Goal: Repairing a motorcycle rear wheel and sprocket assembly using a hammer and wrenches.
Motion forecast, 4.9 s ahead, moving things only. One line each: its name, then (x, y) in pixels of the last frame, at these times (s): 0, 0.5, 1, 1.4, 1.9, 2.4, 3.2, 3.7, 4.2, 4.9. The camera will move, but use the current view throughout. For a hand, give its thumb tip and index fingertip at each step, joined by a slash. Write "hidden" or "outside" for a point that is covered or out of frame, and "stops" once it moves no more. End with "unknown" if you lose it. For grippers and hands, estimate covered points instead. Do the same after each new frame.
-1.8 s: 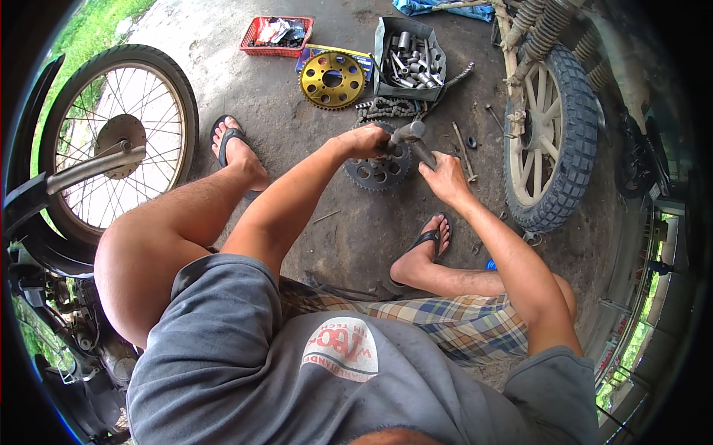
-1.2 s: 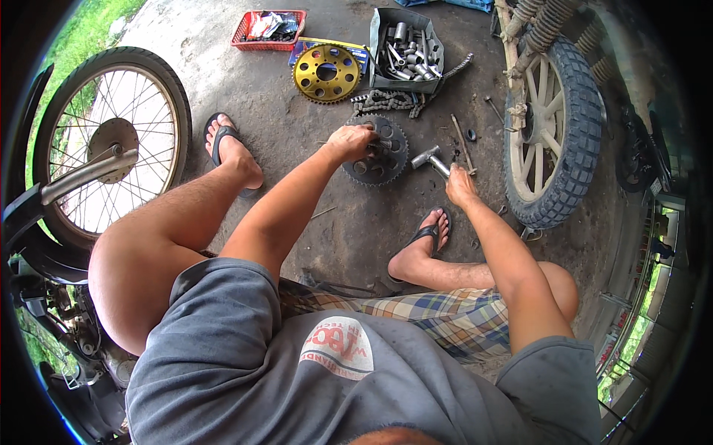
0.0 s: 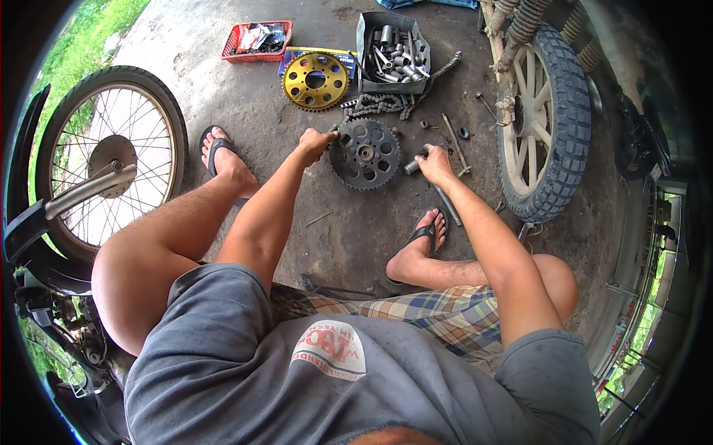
steel hammer: (435, 185) (435, 185) (435, 185) (435, 185) (435, 185) (435, 185) (435, 185) (435, 185) (435, 185) (423, 155)
dark steel sprocket with silver hub: (364, 154) (391, 154) (419, 150) (421, 152) (420, 149) (431, 157) (429, 157) (424, 170) (361, 155) (361, 155)
dark metal punch rods: (329, 136) (381, 119) (381, 112) (396, 139) (396, 138) (378, 165) (379, 161) (386, 114) (346, 100) (362, 142)
left hand: (338, 134)/(322, 145) (394, 122)/(376, 126) (397, 121)/(391, 127) (409, 152)/(402, 148) (402, 146)/(394, 143) (379, 180)/(371, 172) (384, 169)/(374, 169) (389, 112)/(394, 121) (351, 112)/(349, 105) (358, 143)/(361, 138)
right hand: (416, 157)/(424, 148) (393, 131)/(400, 142) (428, 145)/(423, 145) (429, 151)/(428, 147) (430, 149)/(429, 144) (452, 160)/(442, 157) (447, 159)/(438, 158) (446, 164)/(440, 162) (406, 149)/(409, 141) (400, 166)/(405, 162)

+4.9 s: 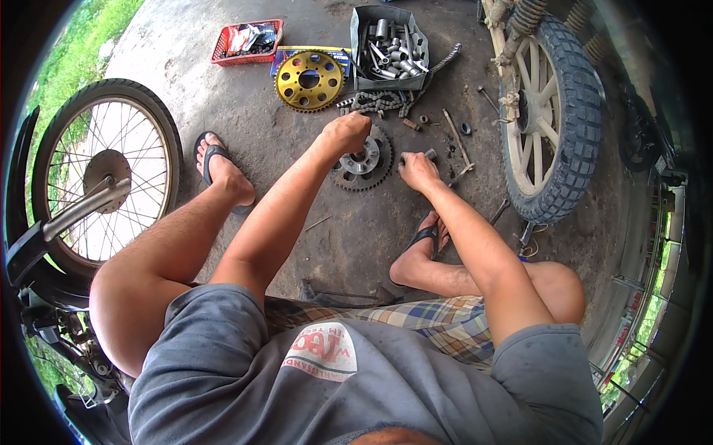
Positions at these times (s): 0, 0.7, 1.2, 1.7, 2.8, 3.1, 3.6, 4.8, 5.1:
steel hammer: (421, 160) (414, 142) (382, 158) (393, 135) (383, 148) (387, 154) (394, 130) (444, 162) (444, 162)
dark steel sprocket with silver hub: (361, 158) (361, 158) (361, 158) (361, 158) (361, 158) (361, 158) (361, 158) (363, 149) (368, 133)
dark metal punch rods: (360, 142) (363, 149) (358, 150) (359, 150) (357, 155) (358, 154) (361, 153) (267, 119) (260, 119)
left hand: (355, 144)/(359, 139) (366, 156)/(370, 146) (364, 158)/(368, 148) (366, 157)/(370, 147) (367, 160)/(373, 148) (363, 159)/(370, 149) (367, 159)/(372, 149) (257, 109)/(260, 112) (249, 109)/(253, 113)
right hand: (400, 166)/(405, 161) (425, 161)/(437, 148) (393, 171)/(406, 162) (401, 159)/(412, 145) (399, 171)/(409, 159) (399, 170)/(409, 163) (401, 157)/(409, 146) (365, 150)/(370, 126) (396, 111)/(365, 125)

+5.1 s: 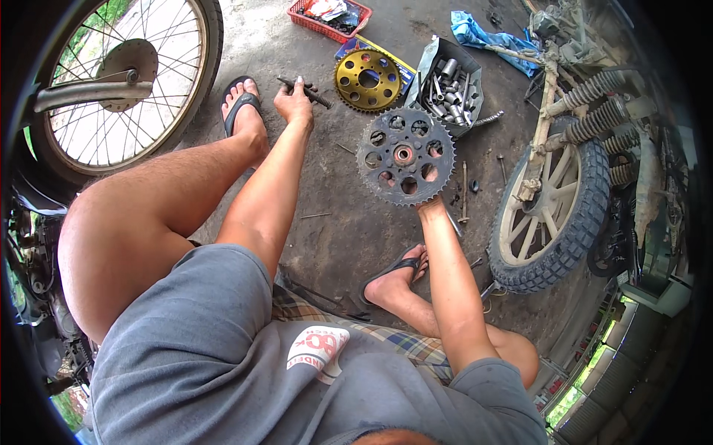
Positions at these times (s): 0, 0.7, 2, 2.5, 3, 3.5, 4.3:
dark steel sprocket with silver hub: (404, 156) (370, 210) (420, 197) (420, 197) (420, 197) (420, 197) (404, 154)
dark metal punch rods: (304, 91) (305, 95) (388, 135) (398, 137) (403, 155) (435, 88) (456, 33)
left hand: (299, 76)/(301, 81) (301, 81)/(302, 85) (395, 148)/(392, 139) (407, 150)/(403, 140) (411, 165)/(413, 159) (426, 104)/(430, 97) (456, 39)/(451, 38)
right hand: (437, 148)/(401, 146) (364, 224)/(376, 183) (449, 253)/(458, 227) (467, 262)/(476, 227) (473, 253)/(479, 219) (459, 215)/(462, 191) (408, 148)/(412, 124)

